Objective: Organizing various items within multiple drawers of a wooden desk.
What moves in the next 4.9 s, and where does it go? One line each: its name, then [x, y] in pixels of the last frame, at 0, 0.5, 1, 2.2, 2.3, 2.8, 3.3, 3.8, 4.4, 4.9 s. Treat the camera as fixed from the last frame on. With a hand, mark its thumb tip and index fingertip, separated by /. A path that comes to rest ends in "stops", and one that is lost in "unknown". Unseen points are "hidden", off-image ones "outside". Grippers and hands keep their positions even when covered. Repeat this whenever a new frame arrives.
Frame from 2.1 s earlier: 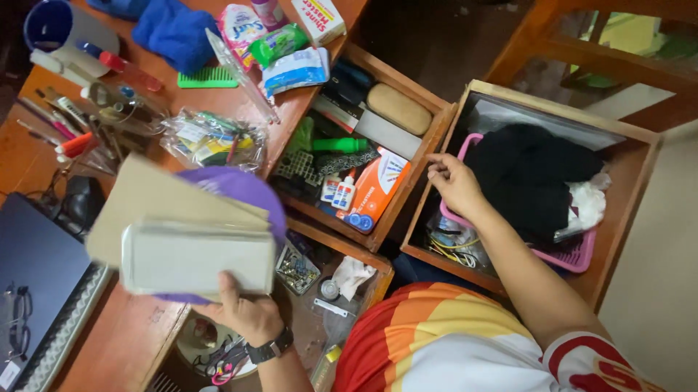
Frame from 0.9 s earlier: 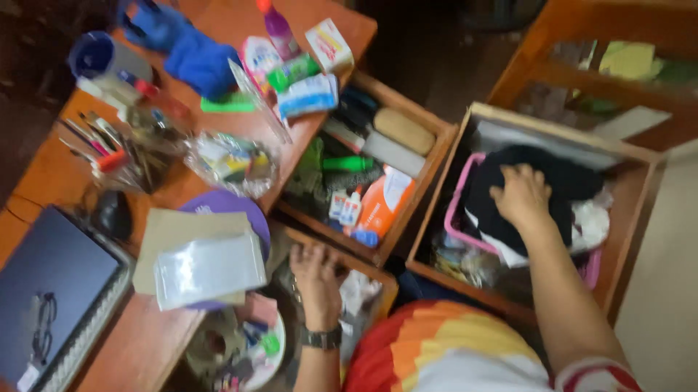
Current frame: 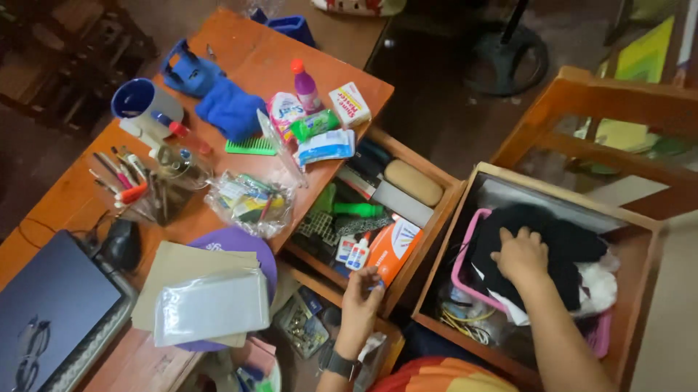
bundle of black and white cloth: [537, 248] [537, 248] [537, 248] [521, 244] [521, 244] [536, 244] [444, 271] [422, 254] [388, 238] [392, 237]
translucent white zip pouch: hidden hidden hidden hidden hidden hidden hidden hidden [436, 287] [449, 277]
left hand: [383, 285]/[378, 268] [410, 286]/[408, 268] [408, 282]/[406, 266] [402, 277]/[401, 264] [404, 280]/[403, 266] [414, 279]/[411, 261] [425, 289]/[429, 246] [395, 259]/[414, 253] [369, 264]/[366, 236] [359, 261]/[353, 235]
right hand: [496, 251]/[507, 224] [510, 243]/[510, 221] [517, 243]/[516, 228] [496, 268]/[524, 215] [500, 264]/[524, 214] [545, 237]/[560, 191] [467, 279]/[456, 215] [457, 240]/[441, 206] [454, 249]/[445, 233] [467, 225]/[457, 218]

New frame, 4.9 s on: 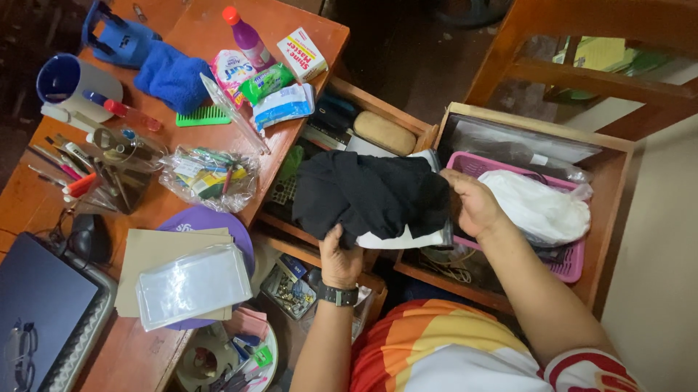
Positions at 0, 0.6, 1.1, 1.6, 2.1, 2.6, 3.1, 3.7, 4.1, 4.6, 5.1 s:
bundle of black and white cloth: [369, 198] [331, 213] [371, 210] [338, 198] [360, 197] [387, 190] [390, 179] [375, 224] [393, 217] [412, 203] [372, 201]
translucent white zip pouch: [431, 234] [464, 183] [494, 155] [383, 191] [261, 208] [285, 208] [328, 222] [307, 226] stops
left hand: [339, 228]/[332, 203] [298, 231]/[306, 211] [352, 224]/[346, 205] [411, 257]/[368, 193] [275, 238]/[257, 225] [299, 245]/[277, 224] [389, 253]/[367, 214] [331, 231]/[360, 218] [373, 229]/[371, 209] [354, 228]/[351, 204] [290, 240]/[332, 196]
right hand: [445, 181]/[435, 175] [510, 151]/[503, 155] [539, 133]/[534, 132] [401, 198]/[390, 189] [388, 241]/[353, 218] [410, 172]/[414, 152] [404, 201]/[398, 178] [388, 233]/[389, 152] [402, 226]/[395, 187] [442, 190]/[418, 156] [394, 188]/[380, 165]

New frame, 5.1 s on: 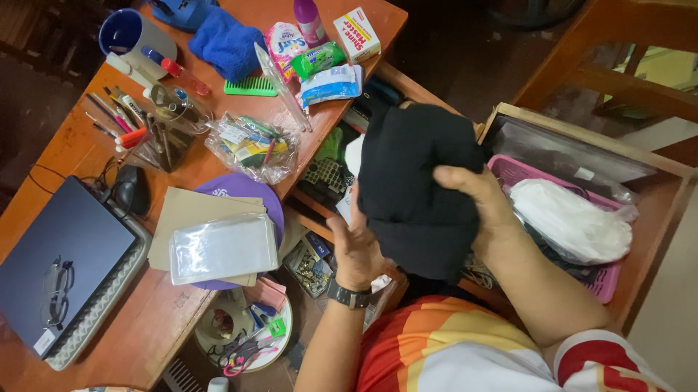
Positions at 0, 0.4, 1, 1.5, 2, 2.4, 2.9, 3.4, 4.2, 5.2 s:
bundle of black and white cloth: [418, 187] [395, 188] [404, 185] [497, 100] [449, 54] outside hidden hidden hidden hidden
translucent white zip pouch: [347, 204] [347, 204] [347, 204] [396, 208] [422, 171] [399, 158] [398, 165] [390, 201] [415, 229] [386, 264]
maroon cloth with white stripes: [461, 169] [461, 169] [461, 169] [461, 169] [461, 169] [461, 169] [461, 169] [461, 169] [461, 169] [468, 197]
left hand: [325, 218]/[369, 179] [390, 231]/[354, 183] [386, 197]/[371, 179] [412, 260]/[418, 216] [383, 200]/[397, 170] [364, 181]/[380, 160] [363, 186]/[375, 158] [367, 199]/[368, 174] [413, 243]/[390, 202] [360, 249]/[345, 233]
right hand: [442, 176]/[427, 152] [396, 204]/[404, 169] [423, 223]/[422, 186] [505, 118]/[505, 100] [456, 53]/[473, 54] outside [400, 16]/[394, 6] [444, 242]/[424, 181] [425, 269]/[398, 242] [453, 212]/[500, 165]

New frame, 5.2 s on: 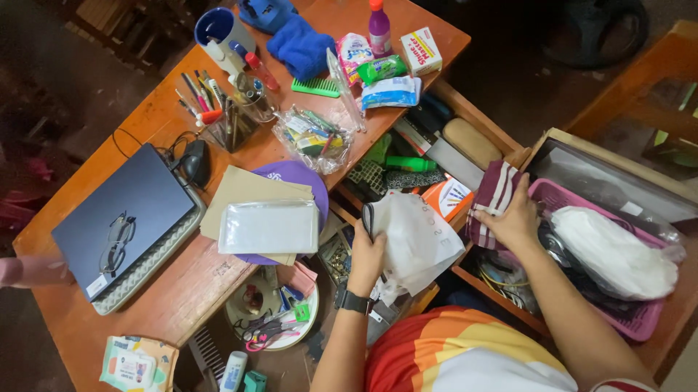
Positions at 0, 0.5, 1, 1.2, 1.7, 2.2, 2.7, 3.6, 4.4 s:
translucent white zip pouch: [412, 240] [416, 241] [409, 242] [408, 241] [415, 241] [436, 212] [434, 218] [438, 233] [415, 233]
maroon cloth with white stripes: [493, 200] [493, 199] [414, 243] [408, 249] [417, 251] [438, 215] [437, 220] [438, 254] hidden
left hand: [381, 232]/[369, 215] [376, 235]/[370, 215] [392, 236]/[392, 219] [387, 237]/[391, 223] [389, 246]/[394, 222] [422, 236]/[405, 212] [422, 242]/[409, 215] [398, 238]/[399, 237] [396, 238]/[392, 225]
right hand: [476, 214]/[529, 173] [498, 193]/[501, 174] [427, 250]/[404, 217] [427, 238]/[397, 222] [435, 243]/[427, 218] [455, 209]/[454, 194] [453, 226]/[453, 197] [465, 230]/[457, 220] [442, 220]/[432, 203]

